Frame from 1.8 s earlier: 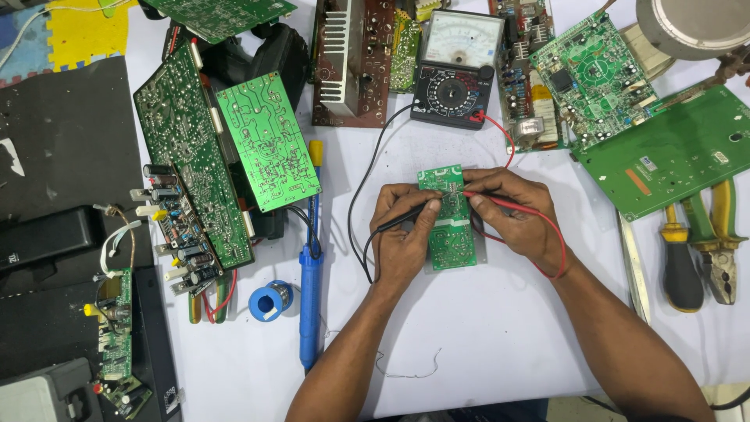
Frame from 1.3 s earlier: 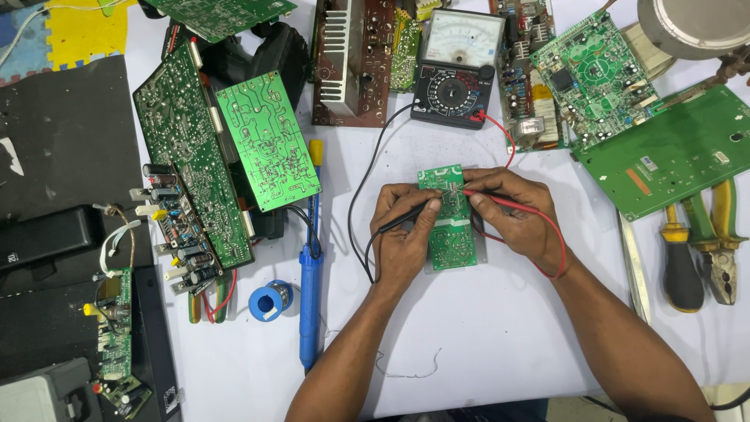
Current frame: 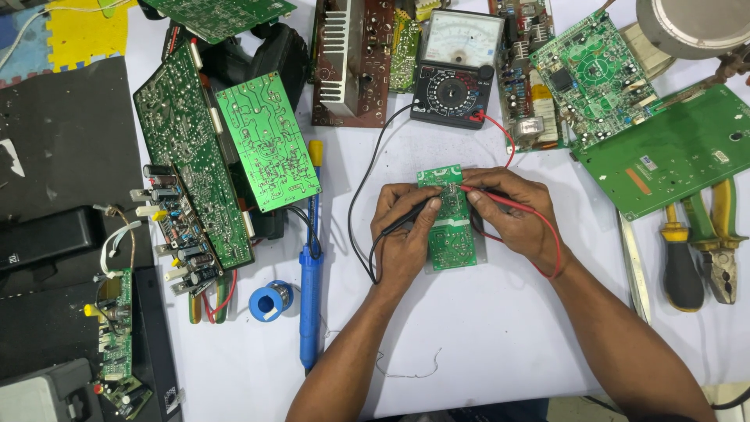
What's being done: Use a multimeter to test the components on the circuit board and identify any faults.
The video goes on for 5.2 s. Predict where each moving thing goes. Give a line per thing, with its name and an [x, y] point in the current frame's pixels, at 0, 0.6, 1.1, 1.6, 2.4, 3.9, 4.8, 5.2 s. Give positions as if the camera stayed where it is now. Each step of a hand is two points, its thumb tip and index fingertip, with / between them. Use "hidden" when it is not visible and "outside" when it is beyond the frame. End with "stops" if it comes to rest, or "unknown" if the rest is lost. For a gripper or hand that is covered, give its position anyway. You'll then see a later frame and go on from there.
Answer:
small green circuit board with white stripe: [448, 217] [447, 218] [444, 217] [443, 217] [444, 217] [445, 218] [449, 201] [459, 189]
black multimeter probe: [408, 216] [402, 215] [400, 214] [399, 212] [402, 212] [404, 216] [406, 199] [420, 187]
red multimeter probe: [492, 197] [496, 198] [494, 198] [492, 197] [489, 197] [492, 202] [495, 186] [505, 169]
left hand: [434, 199]/[439, 190] [433, 199]/[436, 193] [431, 199]/[435, 193] [430, 196]/[435, 189] [429, 196]/[435, 185] [433, 199]/[437, 191] [434, 182]/[436, 173] [447, 166]/[448, 161]
right hand: [472, 194]/[466, 185] [473, 195]/[467, 190] [470, 197]/[463, 192] [469, 196]/[462, 189] [469, 193]/[464, 186] [468, 198]/[465, 192] [470, 182]/[469, 171] [479, 166]/[476, 157]

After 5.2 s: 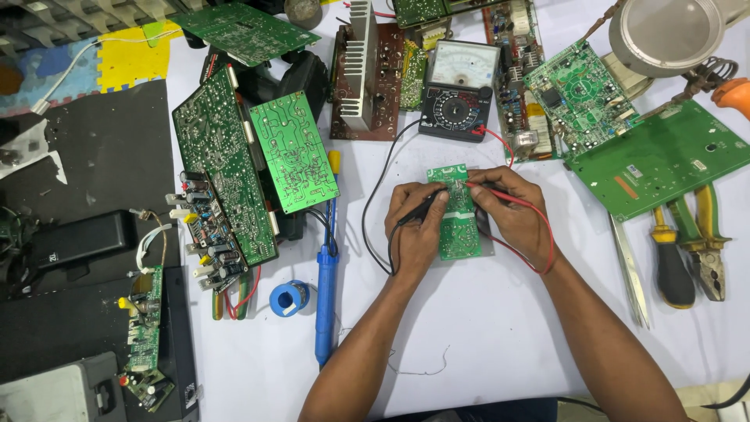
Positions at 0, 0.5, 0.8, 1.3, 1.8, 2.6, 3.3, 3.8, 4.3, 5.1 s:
black multimeter probe: [417, 211] [428, 204] [431, 203] [429, 214] [430, 221] [431, 224] [429, 225] [428, 226] stops
red multimeter probe: [497, 193] [504, 178] [510, 183] [512, 197] [501, 201] stops
left hand: [442, 192]/[443, 186] [447, 183]/[449, 179] [452, 184]/[455, 180] [447, 193]/[450, 188] [452, 199]/[453, 192] [452, 203]/[452, 194] stops
right hand: [472, 190]/[469, 182] [475, 172]/[475, 175] [482, 176]/[484, 173] [480, 190]/[478, 184] [475, 196]/[476, 187] stops

